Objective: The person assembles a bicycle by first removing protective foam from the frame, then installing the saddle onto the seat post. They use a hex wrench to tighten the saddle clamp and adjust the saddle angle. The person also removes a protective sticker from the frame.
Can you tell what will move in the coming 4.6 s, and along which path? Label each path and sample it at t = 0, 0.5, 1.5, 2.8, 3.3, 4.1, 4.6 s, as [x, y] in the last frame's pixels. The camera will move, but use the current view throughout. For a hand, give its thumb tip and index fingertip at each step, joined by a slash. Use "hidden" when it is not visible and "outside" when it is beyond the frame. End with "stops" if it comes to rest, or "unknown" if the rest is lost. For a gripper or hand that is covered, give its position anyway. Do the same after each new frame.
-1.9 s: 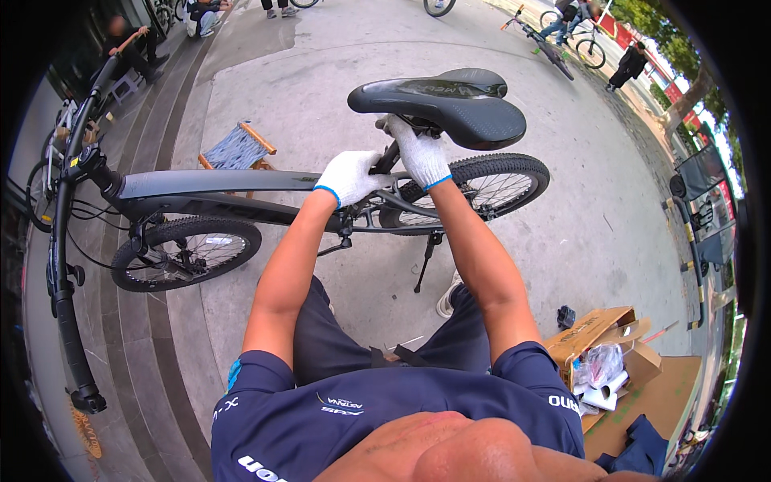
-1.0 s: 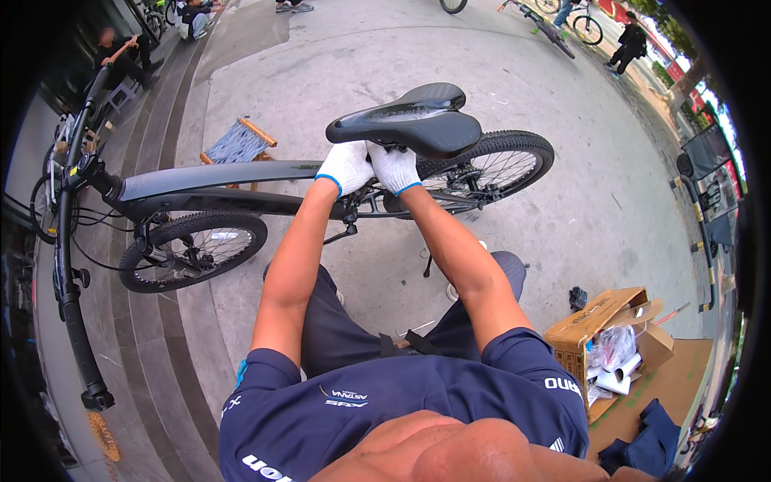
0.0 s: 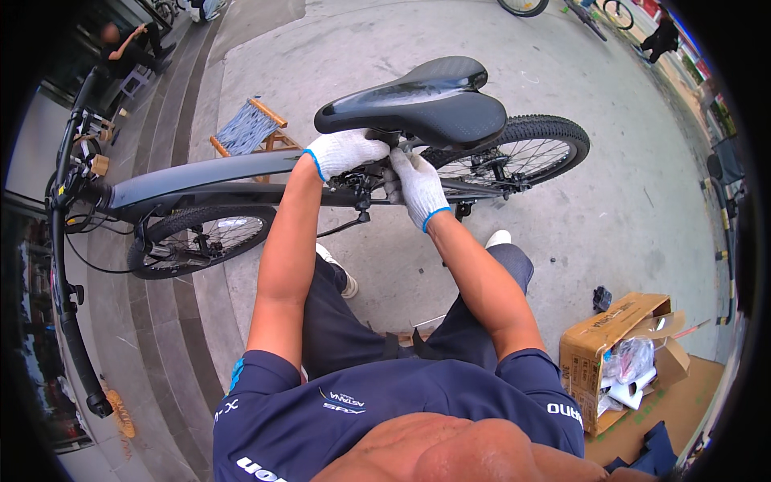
left hand: [386, 150]/[391, 145] [389, 150]/[393, 145] [395, 149]/[399, 139] [418, 134]/[404, 108] [414, 138]/[393, 133] [422, 142]/[409, 132] [424, 141]/[407, 134]
right hand: [400, 148]/[385, 168] [399, 149]/[387, 169] [383, 154]/[401, 141] [392, 135]/[384, 120] [396, 153]/[399, 158] [401, 148]/[398, 154] [405, 147]/[397, 152]

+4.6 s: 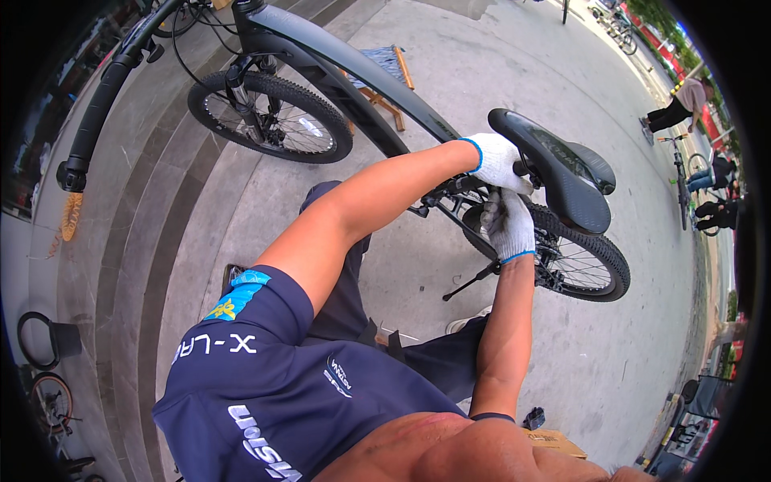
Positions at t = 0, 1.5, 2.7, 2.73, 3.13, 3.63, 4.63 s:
dark grey mountain bike: [378, 96] [378, 96] [410, 119] [410, 118] [397, 108] [388, 101] [395, 102]
left hand: [529, 194]/[515, 179] [485, 174]/[490, 147] [458, 175]/[483, 148] [448, 167]/[475, 141] [335, 68]/[350, 32] [430, 155]/[458, 135] [426, 203]/[444, 192]
right hand: [505, 186]/[496, 185] [489, 170]/[498, 166] [503, 198]/[520, 188] [510, 211]/[525, 199] [534, 367]/[532, 363] [428, 379]/[422, 378] [433, 366]/[427, 367]

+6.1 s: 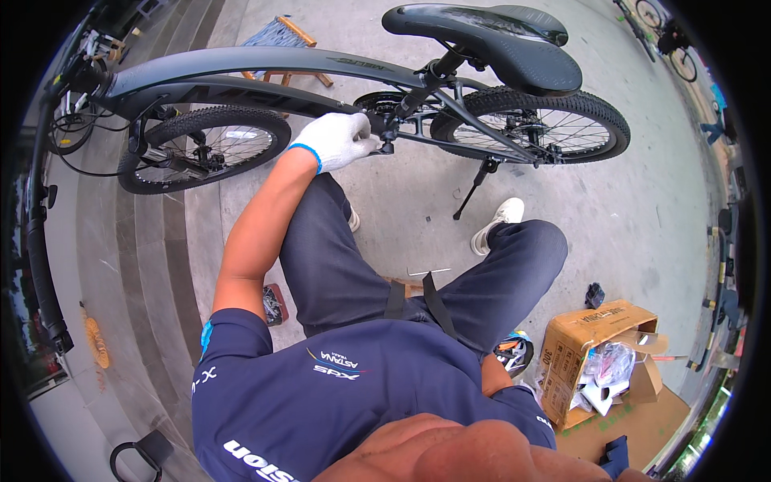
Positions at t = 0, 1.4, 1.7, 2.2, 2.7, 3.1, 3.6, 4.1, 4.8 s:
dark grey mountain bike: [289, 72] [272, 76] [268, 88] [261, 85] [255, 92] [257, 93] [260, 94] stops
left hand: [375, 143]/[361, 137] [335, 86]/[329, 72] [330, 96]/[327, 77] [333, 93]/[331, 76] [341, 98]/[340, 79] [343, 95]/[341, 75] [341, 95]/[342, 77] [344, 89]/[349, 78] [346, 91]/[350, 83]
right hand: [485, 300]/[483, 300] [406, 126]/[405, 98] [391, 134]/[392, 102] [352, 101]/[344, 71] [360, 103]/[347, 82] [361, 101]/[346, 81] [357, 90]/[347, 67] [349, 70]/[347, 66] [351, 69]/[343, 68]

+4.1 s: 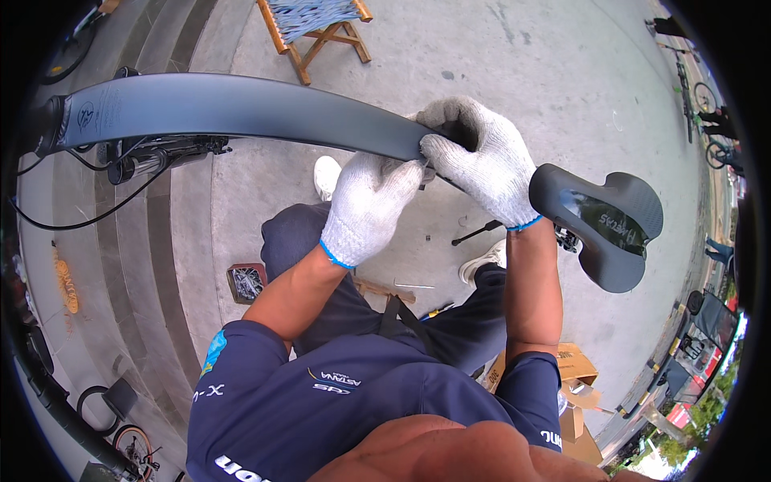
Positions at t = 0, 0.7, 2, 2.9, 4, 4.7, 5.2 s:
dark grey mountain bike: [295, 113] [299, 112] [312, 115] [338, 75] stops
L-shaped hex socket wrench: hidden hidden hidden hidden [427, 393] [409, 392] [396, 391]
left hand: [415, 164]/[422, 139] [415, 164]/[421, 146] [415, 123]/[410, 109] [440, 174]/[445, 156] [360, 143]/[356, 137] [351, 135]/[348, 132] [338, 110]/[337, 107]
right hand: [431, 140]/[425, 122] [432, 139]/[419, 121] [453, 236]/[460, 208] [552, 335]/[556, 327] [407, 337]/[403, 333] [423, 372]/[422, 370] [411, 389]/[412, 389]

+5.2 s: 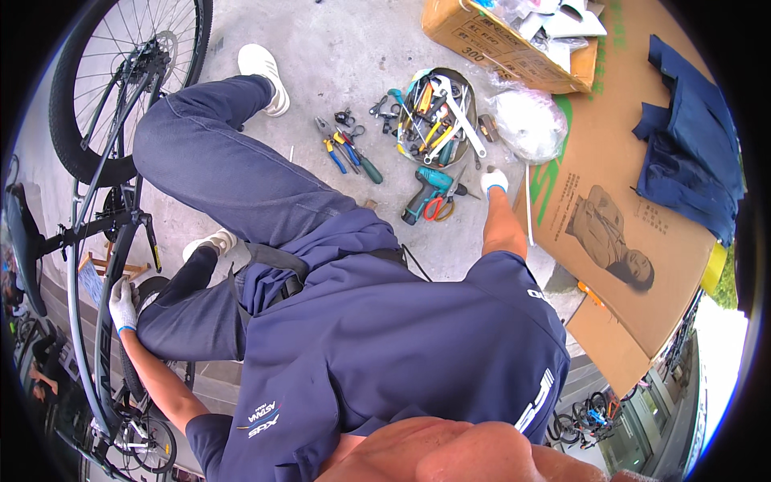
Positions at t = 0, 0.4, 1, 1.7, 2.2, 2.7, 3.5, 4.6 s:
L-shaped hex socket wrench: [472, 195] [486, 175] [516, 131] [77, 250] [65, 263] [64, 258] [90, 222] [95, 178]
left hand: [126, 279]/[128, 276] [131, 279]/[131, 276] [92, 252]/[92, 239] [44, 245]/[45, 231] [47, 244]/[44, 233] [50, 247]/[45, 236] [44, 229]/[42, 219] [45, 228]/[44, 220]
right hand: [484, 171]/[488, 168] [462, 169]/[468, 170] [526, 114]/[531, 110] [106, 213]/[111, 210] [81, 228]/[83, 233] [76, 234]/[76, 238] [117, 256]/[131, 238] [123, 176]/[140, 155]

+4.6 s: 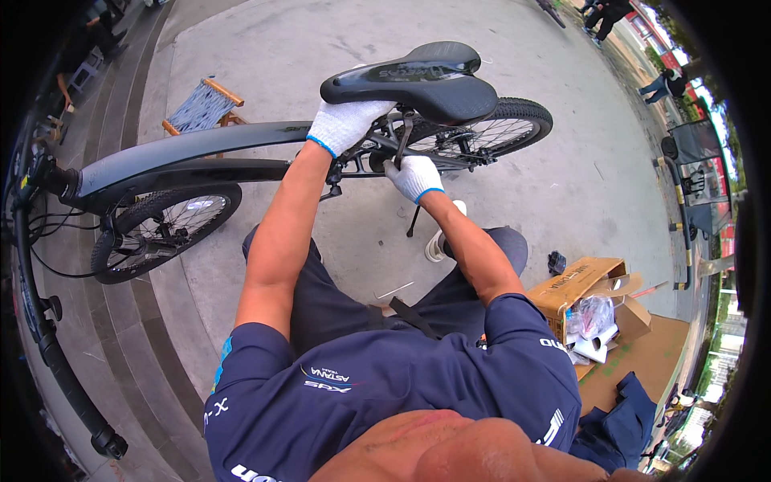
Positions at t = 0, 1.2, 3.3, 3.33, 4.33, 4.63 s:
L-shaped hex socket wrench: [402, 145] [398, 127] [328, 126] [325, 129] [494, 108] [458, 120]
left hand: [393, 98]/[387, 87] [345, 98]/[345, 72] [362, 92]/[366, 72] [359, 91]/[364, 73] stops
right hand: [384, 162]/[398, 172] [386, 137]/[394, 139] [266, 130]/[254, 137] [266, 140]/[253, 142] [511, 116]/[517, 115] [463, 122]/[474, 111]

